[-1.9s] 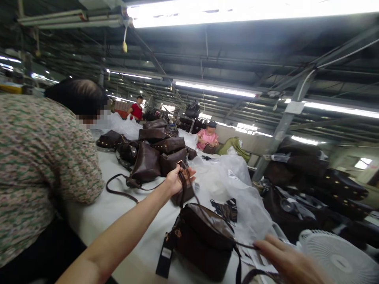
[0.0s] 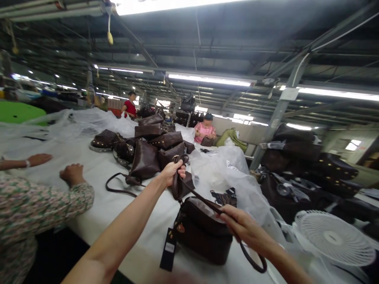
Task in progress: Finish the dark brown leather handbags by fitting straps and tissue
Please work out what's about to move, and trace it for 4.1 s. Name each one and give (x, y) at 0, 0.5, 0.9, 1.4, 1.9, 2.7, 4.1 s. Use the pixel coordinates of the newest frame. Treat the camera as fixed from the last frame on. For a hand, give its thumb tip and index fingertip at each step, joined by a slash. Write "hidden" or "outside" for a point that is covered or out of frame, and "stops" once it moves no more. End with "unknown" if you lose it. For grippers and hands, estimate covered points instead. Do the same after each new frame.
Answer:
dark brown leather handbag with strap and tag: (203, 233) (206, 227) (205, 228) (207, 227) (208, 225) (207, 226) (214, 226)
left hand: (186, 160)/(183, 164) (214, 194)/(217, 186) unknown
right hand: (217, 211)/(216, 219) (209, 189)/(211, 192) (216, 190)/(205, 174) (222, 188)/(213, 190) (227, 193)/(213, 182) (235, 197)/(231, 198) (262, 242)/(259, 242)

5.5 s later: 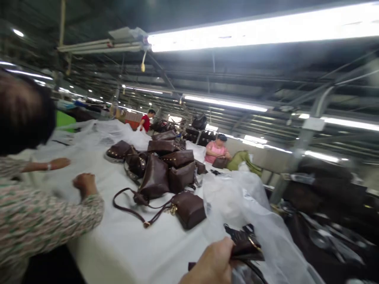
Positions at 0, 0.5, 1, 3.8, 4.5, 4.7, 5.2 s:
dark brown leather handbag with strap and tag: (243, 268) (250, 282) outside outside outside outside outside
white tissue strip: hidden hidden outside hidden (237, 249) outside outside
left hand: (236, 265)/(240, 258) (236, 257)/(238, 256) (242, 257)/(243, 258) unknown

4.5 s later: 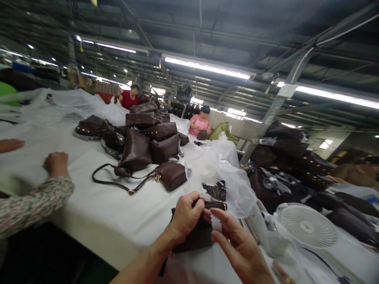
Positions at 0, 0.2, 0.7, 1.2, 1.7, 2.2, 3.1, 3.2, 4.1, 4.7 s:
white tissue strip: (204, 200) (214, 226) (214, 224) (215, 223) (206, 211) (209, 206) (207, 205) (207, 206) (209, 198) (210, 185)
left hand: (204, 200)/(206, 209) (203, 203)/(206, 213) (207, 210)/(212, 219) (208, 214)/(217, 212) (204, 204)/(212, 206) (204, 206)/(212, 204) (200, 207)/(205, 208) (199, 206)/(204, 207) (208, 208)/(215, 193) (205, 192)/(216, 185)
right hand: (211, 234)/(209, 210) (216, 237)/(208, 215) (213, 214)/(215, 231) (210, 210)/(213, 226) (207, 203)/(208, 213) (207, 202)/(212, 209) (209, 205)/(213, 207) (208, 208)/(212, 209) (212, 174)/(211, 179) (207, 199)/(206, 195)

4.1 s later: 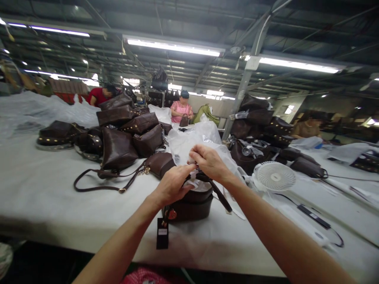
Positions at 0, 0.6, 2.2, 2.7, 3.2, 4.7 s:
dark brown leather handbag with strap and tag: (189, 204) (189, 204) (193, 202) (193, 202) (196, 201) (202, 201)
white tissue strip: (192, 175) (192, 164) (195, 186) hidden hidden hidden
left hand: (193, 185)/(197, 170) (188, 172)/(196, 163) (185, 208)/(190, 208) (189, 210)/(189, 219) (190, 205)/(191, 206) unknown
right hand: (191, 153)/(191, 158) (191, 177)/(190, 174) (199, 189)/(191, 193) unknown

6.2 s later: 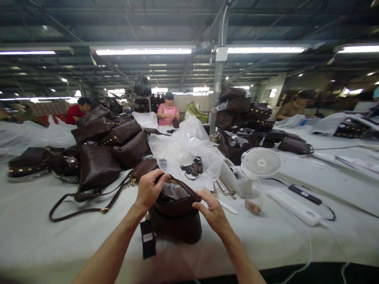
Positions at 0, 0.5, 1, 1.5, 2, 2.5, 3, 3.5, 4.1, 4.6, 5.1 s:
dark brown leather handbag with strap and tag: (176, 215) (178, 214) (185, 218) (187, 219) (184, 217) (176, 217) (169, 212) (171, 218) (178, 227) (184, 219) (174, 217)
left hand: (169, 175)/(167, 180) (166, 180)/(169, 177) (189, 206)/(199, 197) (193, 203)/(197, 200) (197, 201)/(198, 196) (202, 202)/(203, 199) (194, 198)/(195, 200) (175, 191)/(178, 196) (184, 203)/(178, 207) (184, 200)/(183, 206) (151, 208)/(157, 203)
right hand: (193, 202)/(191, 194) (197, 204)/(193, 200) (196, 206)/(194, 197) (201, 203)/(200, 195) (205, 197)/(208, 190) (200, 202)/(199, 193) (187, 208)/(186, 201) (187, 206)/(186, 208) (201, 213)/(194, 202) (207, 198)/(203, 189) (181, 198)/(179, 197)

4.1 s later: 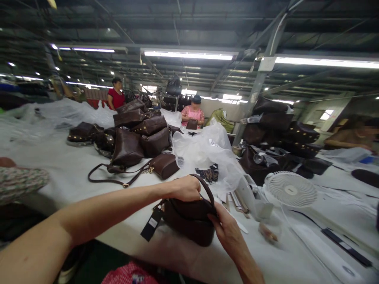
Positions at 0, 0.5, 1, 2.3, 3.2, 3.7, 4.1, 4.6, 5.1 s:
dark brown leather handbag with strap and tag: (188, 217) (194, 213) (186, 207) (188, 205) (209, 212) (207, 214) (209, 211) (211, 210) (212, 210)
left hand: (199, 198)/(193, 200) (198, 196)/(196, 201) (168, 193)/(173, 190) (180, 195)/(187, 202) (213, 215)/(211, 219) (209, 211)/(212, 214) (207, 209)/(217, 201) (206, 214)/(212, 203) (205, 211)/(211, 200)
right hand: (212, 213)/(207, 201) (221, 202)/(218, 193) (196, 193)/(194, 192) (201, 191)/(197, 195) (218, 200)/(216, 201) (214, 204)/(215, 213) (210, 204)/(209, 212) (219, 195)/(213, 195) (209, 204)/(208, 203)

